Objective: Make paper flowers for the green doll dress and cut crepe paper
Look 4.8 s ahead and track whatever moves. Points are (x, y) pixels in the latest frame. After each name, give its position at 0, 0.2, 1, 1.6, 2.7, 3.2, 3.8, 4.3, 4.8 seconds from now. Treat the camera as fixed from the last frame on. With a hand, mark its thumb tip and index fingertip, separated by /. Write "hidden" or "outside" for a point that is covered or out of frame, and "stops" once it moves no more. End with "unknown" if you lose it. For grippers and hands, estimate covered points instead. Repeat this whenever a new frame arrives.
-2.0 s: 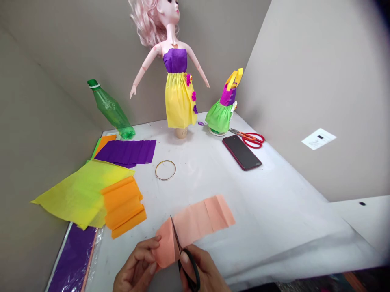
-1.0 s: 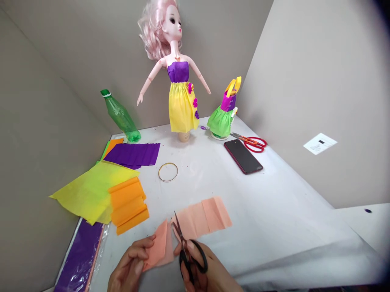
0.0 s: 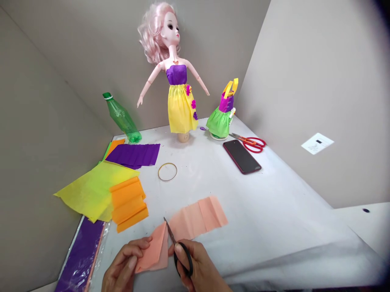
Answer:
black-handled scissors: (175, 246) (177, 243) outside outside (204, 185) (209, 202) (216, 207) (212, 202) (213, 166)
long peach crepe paper strip: (199, 218) (199, 218) (199, 218) (191, 248) (191, 193) (191, 193) (191, 193) (191, 193) (198, 199)
small folded peach crepe paper piece: (154, 249) (147, 249) (125, 187) stops
left hand: (136, 255)/(138, 257) (129, 254)/(131, 257) (169, 222)/(172, 213) (191, 214)/(194, 211) (202, 180)/(207, 185) (207, 187)/(208, 201) (216, 196)/(216, 210) (212, 191)/(212, 205) (182, 178)/(181, 177)
right hand: (178, 243)/(170, 256) (177, 237)/(167, 251) outside outside (209, 189)/(205, 174) (221, 182)/(216, 176) (210, 187)/(216, 193) (209, 185)/(211, 192) (219, 164)/(216, 163)

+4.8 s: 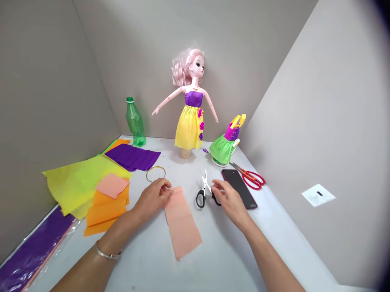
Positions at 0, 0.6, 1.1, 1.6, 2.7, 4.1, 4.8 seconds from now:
left hand: (172, 192)/(172, 192) (166, 196)/(168, 195) (163, 193)/(165, 197) (168, 188)/(168, 189) (168, 206)/(174, 208) (184, 224)/(183, 194) (183, 219)/(182, 192)
right hand: (213, 189)/(210, 187) (187, 214)/(183, 220) (189, 217)/(184, 222) (174, 213)/(170, 202) (193, 201)/(184, 199) (181, 216)/(174, 205) (184, 212)/(176, 208)

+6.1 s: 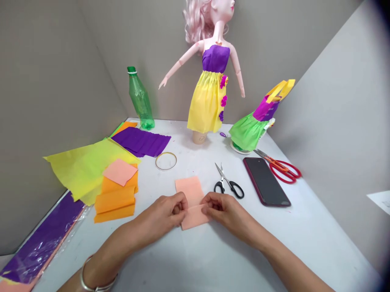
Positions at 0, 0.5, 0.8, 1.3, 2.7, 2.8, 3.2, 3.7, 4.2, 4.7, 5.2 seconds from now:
long peach crepe paper strip: (192, 203) (192, 203) (192, 202) (192, 199) (197, 238) stops
left hand: (184, 214)/(184, 217) (190, 200)/(192, 201) (184, 201)/(188, 198) (183, 201)/(189, 192) (187, 199)/(189, 199) (186, 197)/(188, 200) (189, 194)/(192, 196) (190, 191)/(194, 196) (189, 185)/(194, 188) (194, 192)/(197, 191) (193, 189)/(197, 191)
right hand: (205, 208)/(205, 214) (203, 207)/(204, 213) (203, 203)/(206, 210) (201, 205)/(199, 196) (211, 223)/(208, 230) (211, 206)/(212, 217) (197, 238)/(200, 246) (195, 242)/(197, 247) stops

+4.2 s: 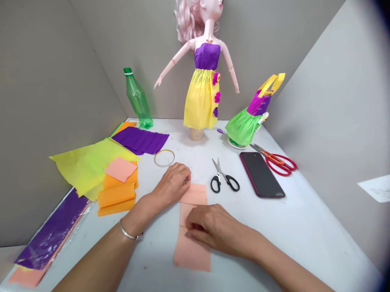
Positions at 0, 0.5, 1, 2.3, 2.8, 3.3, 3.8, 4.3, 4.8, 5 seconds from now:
left hand: (186, 180)/(190, 182) (190, 186)/(193, 185) (190, 184)/(193, 185) (189, 199)/(194, 205) (192, 196)/(196, 199) (186, 187)/(190, 187) (189, 195)/(192, 194) (186, 188)/(192, 188) (192, 180)/(196, 181) (192, 177)/(195, 181)
right hand: (191, 232)/(193, 236) (192, 231)/(195, 235) (192, 232)/(194, 236) (213, 185)/(210, 188) (207, 187)/(202, 188) (206, 188)/(202, 189) (208, 191)/(201, 194) (206, 193)/(199, 196) (188, 225)/(189, 230) (189, 226)/(190, 229)

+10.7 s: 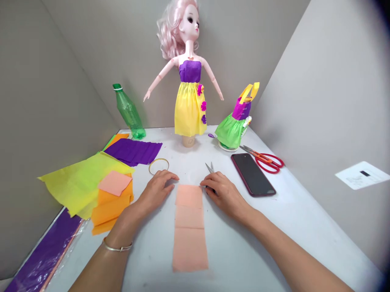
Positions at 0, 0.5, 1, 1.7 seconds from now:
left hand: (172, 184)/(180, 181) (177, 185)/(182, 188) (177, 185)/(180, 186) (181, 184)/(181, 185)
right hand: (209, 186)/(201, 186) (207, 187)/(202, 188) (203, 191)/(198, 184) (201, 185)/(204, 188)

